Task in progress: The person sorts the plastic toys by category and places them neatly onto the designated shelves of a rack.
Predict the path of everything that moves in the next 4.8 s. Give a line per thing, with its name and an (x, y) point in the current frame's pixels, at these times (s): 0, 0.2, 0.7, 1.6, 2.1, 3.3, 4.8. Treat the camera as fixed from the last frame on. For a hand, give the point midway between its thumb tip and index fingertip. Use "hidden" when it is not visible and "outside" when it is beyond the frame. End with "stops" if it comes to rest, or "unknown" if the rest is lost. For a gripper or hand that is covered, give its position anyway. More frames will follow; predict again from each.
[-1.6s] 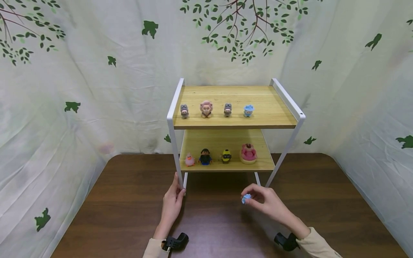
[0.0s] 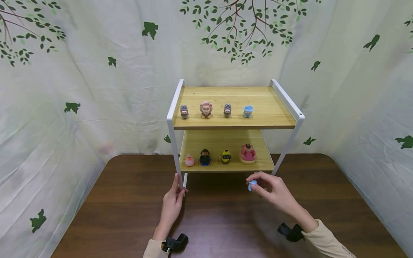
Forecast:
small light blue toy figurine: (252, 185) (254, 182) (256, 176) (260, 166) (263, 160) (273, 134) (271, 111)
right hand: (243, 184) (245, 181) (247, 175) (252, 166) (254, 159) (263, 132) (261, 109)

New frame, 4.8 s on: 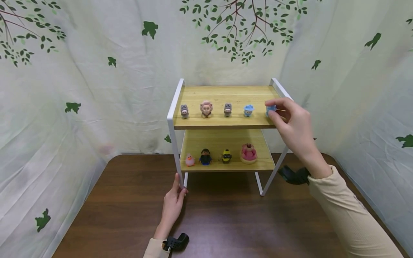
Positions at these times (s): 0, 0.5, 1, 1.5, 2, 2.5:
right hand: (262, 108) (262, 108) (262, 107) (264, 105) (272, 111) (286, 122)

